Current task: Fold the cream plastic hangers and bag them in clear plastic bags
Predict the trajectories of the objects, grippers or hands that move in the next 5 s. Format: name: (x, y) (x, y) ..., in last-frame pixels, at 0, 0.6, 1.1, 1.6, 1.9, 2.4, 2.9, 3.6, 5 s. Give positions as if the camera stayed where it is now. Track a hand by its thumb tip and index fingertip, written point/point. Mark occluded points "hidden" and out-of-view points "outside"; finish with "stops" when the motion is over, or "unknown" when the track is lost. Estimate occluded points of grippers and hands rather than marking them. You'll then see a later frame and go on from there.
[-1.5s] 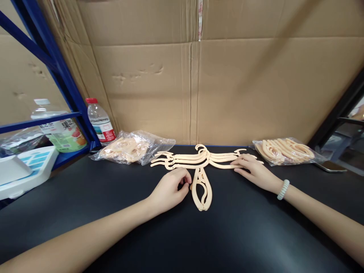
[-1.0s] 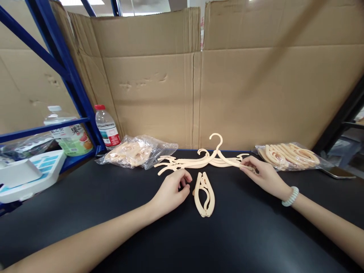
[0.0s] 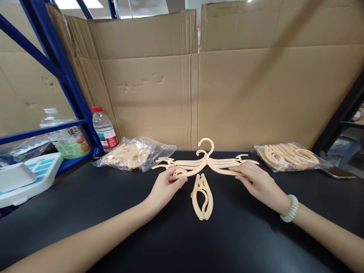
cream plastic folding hanger: (206, 162) (205, 162) (205, 161) (206, 163) (208, 173) (211, 201) (206, 201) (205, 195) (224, 194)
left hand: (188, 177)/(188, 176) (189, 175)/(188, 177) (189, 175)/(189, 177) (187, 175)/(186, 173) (185, 172)/(180, 167) (196, 181)/(193, 178) (197, 180)/(195, 181) (201, 191)/(201, 176) (203, 209)/(209, 195)
right hand: (238, 174)/(231, 171) (241, 172)/(237, 169) (242, 170)/(237, 171) (238, 172)/(235, 164) (245, 165)/(237, 161) (232, 185)/(232, 186) (233, 213)/(216, 204) (234, 216)/(216, 193) (229, 181)/(222, 190)

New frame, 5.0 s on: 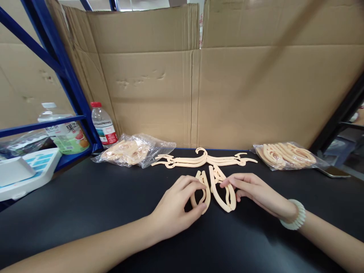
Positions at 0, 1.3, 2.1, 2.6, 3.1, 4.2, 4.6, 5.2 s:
left hand: (202, 204)/(208, 191) (201, 207)/(206, 199) (201, 206)/(203, 197) (199, 197)/(200, 187) (190, 179)/(191, 177) (191, 180)/(192, 180) (191, 180)/(192, 181) (188, 181)/(191, 179)
right hand: (228, 178)/(221, 187) (224, 211)/(214, 191) (224, 208)/(215, 191) (224, 208)/(216, 189) (227, 191)/(220, 185) (238, 171)/(231, 162) (238, 171)/(230, 163) (235, 170)/(234, 172)

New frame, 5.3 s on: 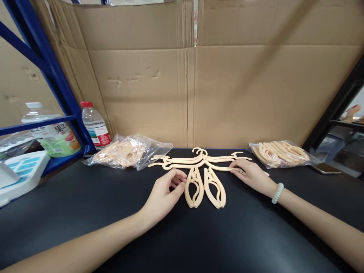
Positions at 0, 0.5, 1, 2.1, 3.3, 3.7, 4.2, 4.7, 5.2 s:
cream plastic folding hanger: (205, 161) (218, 142) (202, 160) (200, 157) (203, 202) (204, 196) (207, 194) (211, 197) (234, 179)
left hand: (185, 183)/(187, 181) (178, 176)/(174, 165) (185, 178)/(187, 167) (185, 176)/(187, 173) (197, 183)/(195, 181) (195, 183)/(191, 173) (199, 190)/(198, 188) (201, 194)/(204, 185) (200, 212)/(213, 199)
right hand: (231, 168)/(232, 171) (241, 159)/(238, 155) (236, 170)/(230, 167) (239, 166)/(234, 163) (222, 195)/(219, 194) (222, 211)/(203, 188) (225, 212)/(205, 188) (226, 204)/(206, 192) (228, 178)/(228, 180)

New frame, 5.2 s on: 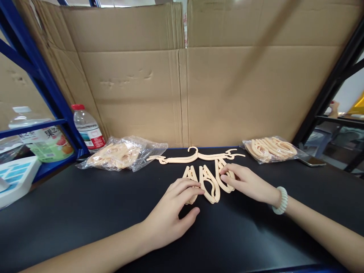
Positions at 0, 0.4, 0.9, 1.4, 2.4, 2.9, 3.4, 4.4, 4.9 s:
cream plastic folding hanger: (189, 183) (185, 182) (182, 180) (181, 179) (181, 179) (181, 179) stops
cream plastic folding hanger: (209, 184) (205, 185) (201, 181) (199, 180) stops
cream plastic folding hanger: (225, 175) (223, 181) (219, 181) (215, 179) (217, 177) (217, 176) (217, 177) stops
left hand: (195, 209)/(207, 195) (204, 233)/(211, 199) (201, 226)/(207, 191) (201, 227)/(207, 193) (187, 189)/(193, 173) (165, 188)/(178, 180) (167, 189)/(180, 184) (164, 186)/(176, 177) (165, 185)/(176, 176)
right hand: (221, 175)/(222, 177) (221, 188)/(220, 183) (220, 191)/(216, 177) (213, 211)/(204, 178) (217, 178)/(211, 162) (224, 173)/(218, 170) (223, 175)/(218, 174) (223, 175)/(218, 173) (226, 169)/(221, 168)

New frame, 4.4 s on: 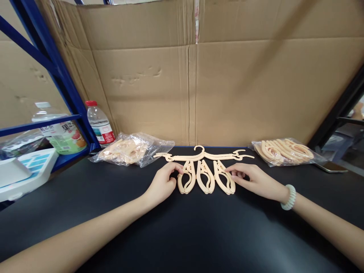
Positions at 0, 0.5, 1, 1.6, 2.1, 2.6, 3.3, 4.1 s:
cream plastic folding hanger: (203, 154) (203, 154) (203, 154) (204, 154) (206, 151) (220, 135) (201, 154) (201, 155)
left hand: (170, 183)/(182, 175) (171, 182)/(182, 174) (173, 181)/(183, 175) (175, 180)/(183, 175) (176, 179)/(183, 174) (175, 171)/(174, 158) (184, 173)/(191, 166) (184, 172)/(186, 167)
right hand: (231, 176)/(225, 173) (234, 169)/(229, 168) (239, 163)/(233, 155) (236, 164)/(232, 162) (234, 160)/(235, 163) (249, 153)/(246, 150) (236, 166)/(232, 165) (248, 162)/(238, 159)

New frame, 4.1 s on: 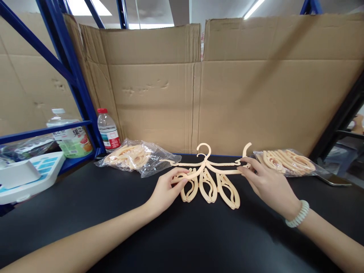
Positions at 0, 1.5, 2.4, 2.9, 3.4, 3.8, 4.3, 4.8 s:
cream plastic folding hanger: (205, 163) (212, 199) (208, 192) (207, 192) (206, 189) (207, 193) (244, 177) (244, 185)
left hand: (187, 179)/(189, 174) (203, 188)/(200, 184) (205, 192)/(202, 183) (204, 192)/(206, 184) (200, 188)/(198, 185) (202, 191)/(200, 185) (195, 192)/(200, 182) (195, 199)/(204, 188)
right hand: (250, 172)/(240, 168) (230, 181)/(230, 179) (226, 208)/(210, 187) (225, 213)/(209, 196) (226, 210)/(211, 196) (226, 215)/(210, 202) (243, 170)/(241, 177) (240, 185)/(247, 187)

